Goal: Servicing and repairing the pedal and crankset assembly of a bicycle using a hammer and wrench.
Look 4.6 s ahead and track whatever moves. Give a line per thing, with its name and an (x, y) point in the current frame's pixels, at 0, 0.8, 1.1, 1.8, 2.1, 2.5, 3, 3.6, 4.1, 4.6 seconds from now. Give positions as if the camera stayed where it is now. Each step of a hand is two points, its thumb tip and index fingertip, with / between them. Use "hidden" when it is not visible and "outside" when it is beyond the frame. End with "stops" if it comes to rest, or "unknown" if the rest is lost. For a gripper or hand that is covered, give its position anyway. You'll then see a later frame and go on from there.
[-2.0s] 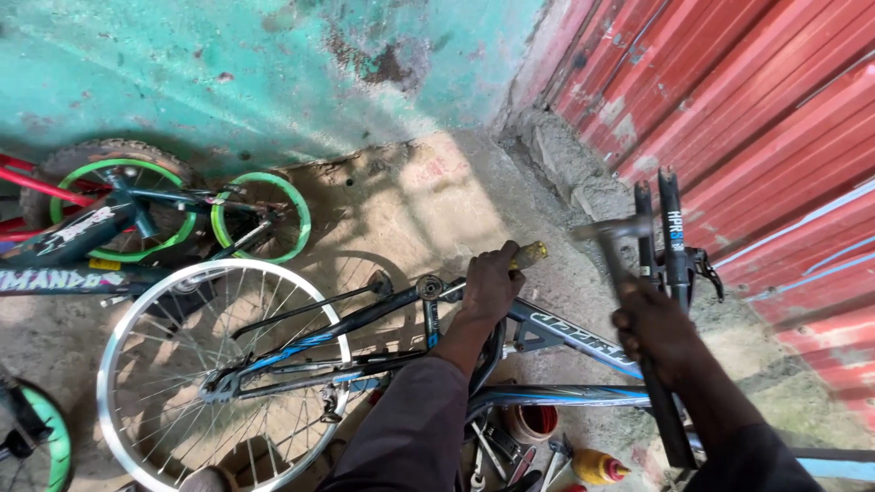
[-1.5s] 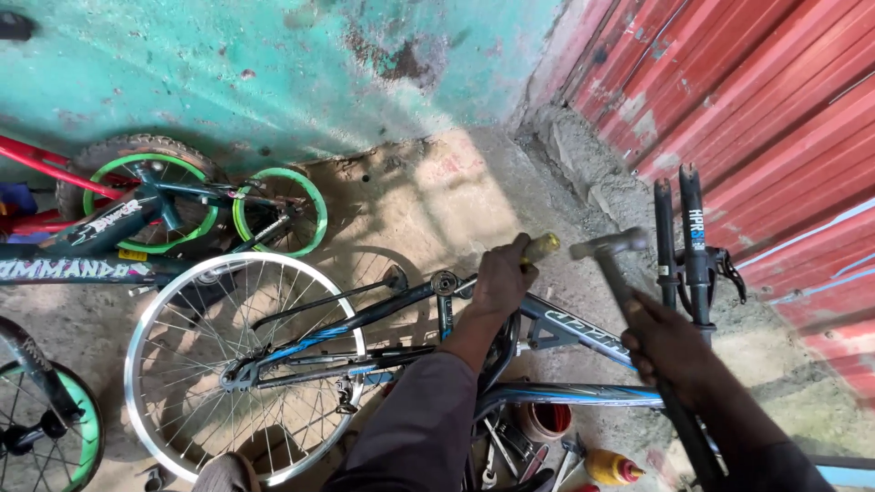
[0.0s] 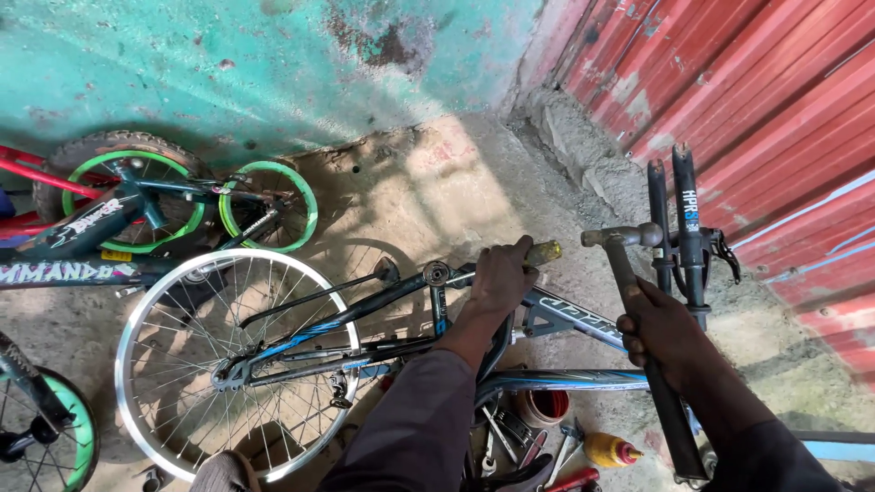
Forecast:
ball-peen hammer: (643, 325) (716, 293) (640, 336) (691, 307) (656, 323) (619, 352) outside hidden hidden hidden
yellow-handled screwdriver: (539, 254) (542, 254) (539, 259) (540, 257) (540, 260) (536, 255) (405, 376) (363, 375) (368, 363) (368, 363)
left hand: (533, 269)/(531, 242) (532, 275)/(531, 253) (534, 275)/(531, 249) (533, 272)/(530, 253) (535, 273)/(532, 253) (542, 271)/(530, 255) (443, 412)/(429, 396) (400, 389)/(372, 379) (400, 393)/(401, 406) (400, 419)/(400, 428)
right hand: (628, 286)/(625, 278) (715, 275)/(706, 271) (622, 294)/(618, 289) (690, 277)/(686, 267) (654, 293)/(636, 293) (603, 313)/(601, 315) outside outside (514, 399)/(505, 398) (504, 410)/(497, 410)

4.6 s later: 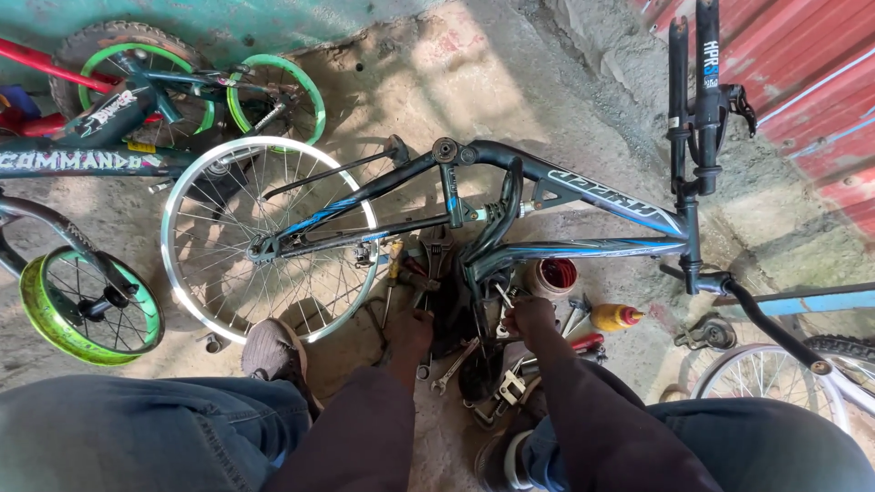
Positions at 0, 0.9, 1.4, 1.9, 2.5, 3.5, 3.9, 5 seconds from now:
black cloth: (446, 309) (446, 309) (436, 309) (443, 255) (406, 304) stops
left hand: (423, 311)/(424, 321) (442, 288)/(441, 274) (401, 286)/(400, 280) (407, 227)/(400, 223) (416, 336)/(411, 352) (420, 337)/(420, 353) (414, 333)/(419, 352) (489, 199)/(505, 209)
right hand: (519, 301)/(512, 303) (480, 293)/(477, 299) (525, 294)/(520, 292) (447, 352)/(441, 361) (421, 364)/(424, 372) (424, 395)/(436, 383) (421, 380)/(431, 375) (519, 218)/(517, 175)

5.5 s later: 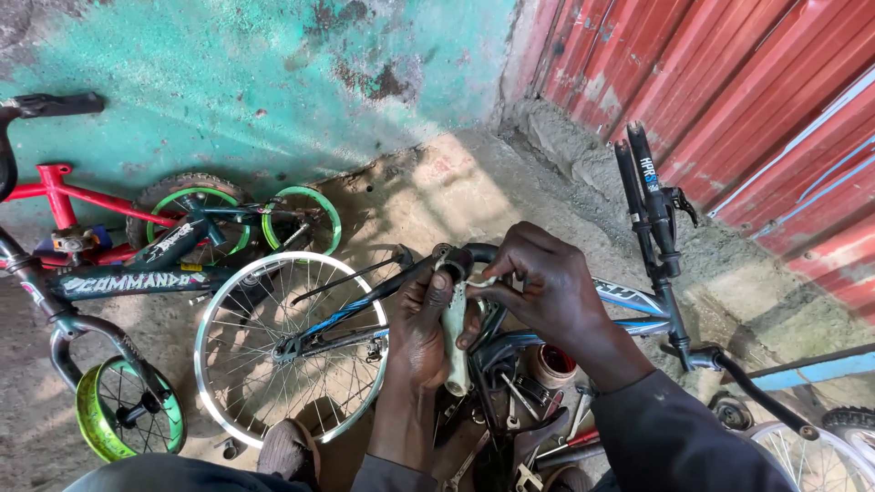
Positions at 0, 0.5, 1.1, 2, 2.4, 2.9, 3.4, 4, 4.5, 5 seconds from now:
silver crank arm: (454, 328) (457, 327) (486, 270) (483, 265) (484, 262) (483, 290) (486, 264) (484, 270) (485, 264) (503, 287)
open-ended wrench: (483, 283) (490, 272) (529, 254) (539, 245) (504, 237) (463, 228) (527, 220) (536, 227) (524, 244) (540, 262)
left hand: (440, 275)/(459, 275) (445, 275)/(472, 270) (497, 290)/(501, 290) (484, 288)/(466, 286) (475, 283)/(499, 293) (455, 277)/(507, 313) (507, 283)/(501, 289) (509, 286)/(490, 271) (493, 280)/(493, 269) (509, 299)/(499, 299)
right hand: (470, 290)/(484, 275) (472, 287)/(479, 261) (511, 252)/(536, 252) (616, 203)/(551, 205) (568, 208)/(519, 211) (506, 257)/(502, 223) (510, 257)/(501, 206) (512, 265)/(509, 206) (527, 259)/(492, 226) (586, 220)/(505, 247)

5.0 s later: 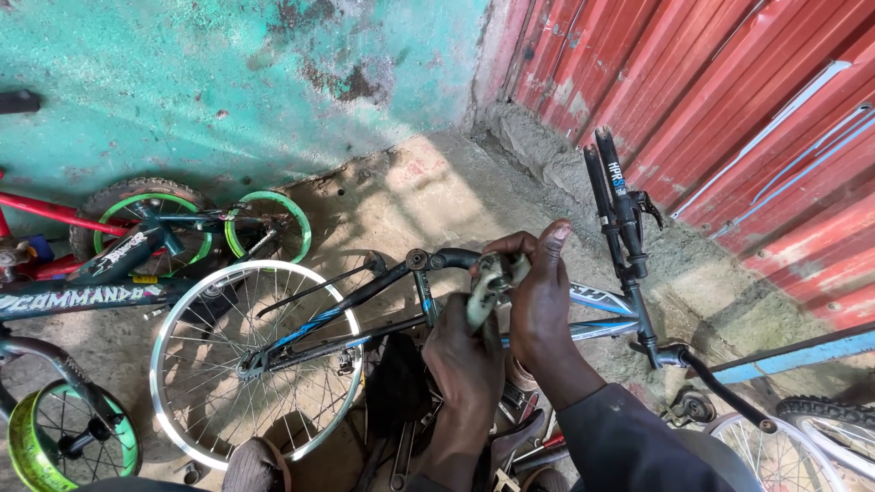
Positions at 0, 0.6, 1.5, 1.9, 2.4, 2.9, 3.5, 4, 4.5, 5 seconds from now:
silver crank arm: (483, 294) (453, 266) (487, 255) (489, 260) (501, 249) (488, 263) (492, 241) (498, 246) (529, 261) (540, 264)
open-ended wrench: (520, 268) (413, 216) (465, 222) (486, 225) (487, 214) (478, 220) hidden hidden hidden hidden
left hand: (489, 305)/(479, 306) (411, 231)/(432, 209) (501, 216)/(499, 218) (512, 235)/(505, 227) (489, 225)/(489, 206) (457, 213)/(485, 223) (515, 243)/(504, 219) (540, 252)/(517, 232) (578, 282)/(557, 237) (585, 296)/(577, 230)
right hand: (564, 225)/(484, 253) (476, 296)/(478, 308) (468, 276)/(473, 268) (493, 278)/(491, 268) (504, 271)/(506, 259) (484, 301)/(495, 309) (491, 264)/(500, 260) (517, 257)/(519, 258) (527, 249)/(529, 244) (535, 243)/(536, 233)

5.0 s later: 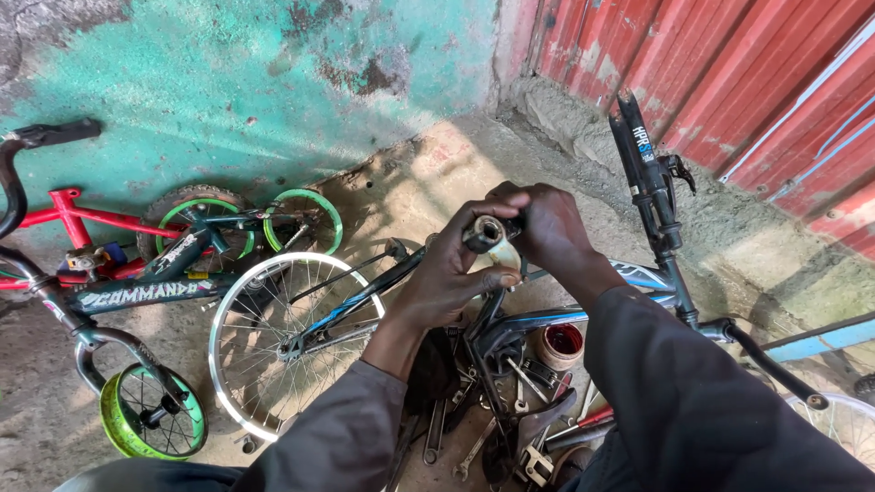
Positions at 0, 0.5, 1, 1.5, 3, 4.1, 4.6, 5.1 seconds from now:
silver crank arm: (502, 250) (476, 238) (449, 227) (464, 224) (413, 237) (419, 246) (420, 247) (409, 260)
open-ended wrench: hidden hidden hidden (444, 176) (335, 230) (340, 226) (341, 227) (357, 183)
left hand: (525, 280)/(519, 215) (472, 216)/(474, 218) (381, 203)/(401, 182) (419, 201)/(428, 168) (323, 205)/(373, 160) (319, 205)/(390, 153) (317, 204)/(392, 152) (327, 195)/(383, 150)
right hand: (509, 229)/(510, 219) (476, 266)/(486, 249) (483, 256)/(475, 242) (485, 255)/(475, 226) (449, 272)/(449, 238) (448, 283)/(452, 252) (448, 286)/(454, 255) (407, 319)/(433, 279)

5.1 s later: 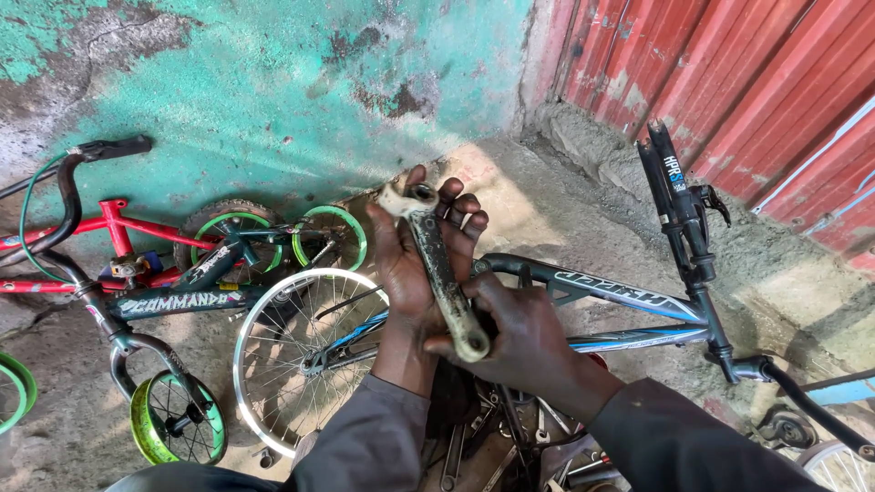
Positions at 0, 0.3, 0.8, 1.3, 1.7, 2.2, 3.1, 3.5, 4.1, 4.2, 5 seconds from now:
silver crank arm: (442, 276) (445, 286) (425, 292) (396, 289) (424, 297) (438, 279) (501, 276) (499, 281) (466, 262) (462, 261) (445, 263)
open-ended wrench: (394, 200) (449, 206) (424, 222) (382, 224) (411, 225) (421, 207) (511, 210) (511, 215) (458, 200) (453, 200) (423, 208)
left hand: (364, 210)/(421, 169) (425, 202)/(475, 185) (401, 214)/(459, 197) (355, 213)/(416, 179) (386, 215)/(445, 186) (393, 203)/(439, 185) (466, 218)/(499, 196) (471, 220)/(500, 197) (419, 218)/(443, 191) (413, 218)/(438, 192) (387, 222)/(417, 197)
right hand: (438, 335)/(465, 297) (442, 344)/(460, 319) (421, 353)/(436, 323) (400, 393)/(413, 326) (462, 283)/(439, 230) (445, 329)/(440, 277) (528, 272)/(504, 230) (520, 282)/(494, 241) (504, 306)/(477, 276) (500, 309)/(472, 282) (498, 312)/(491, 286)

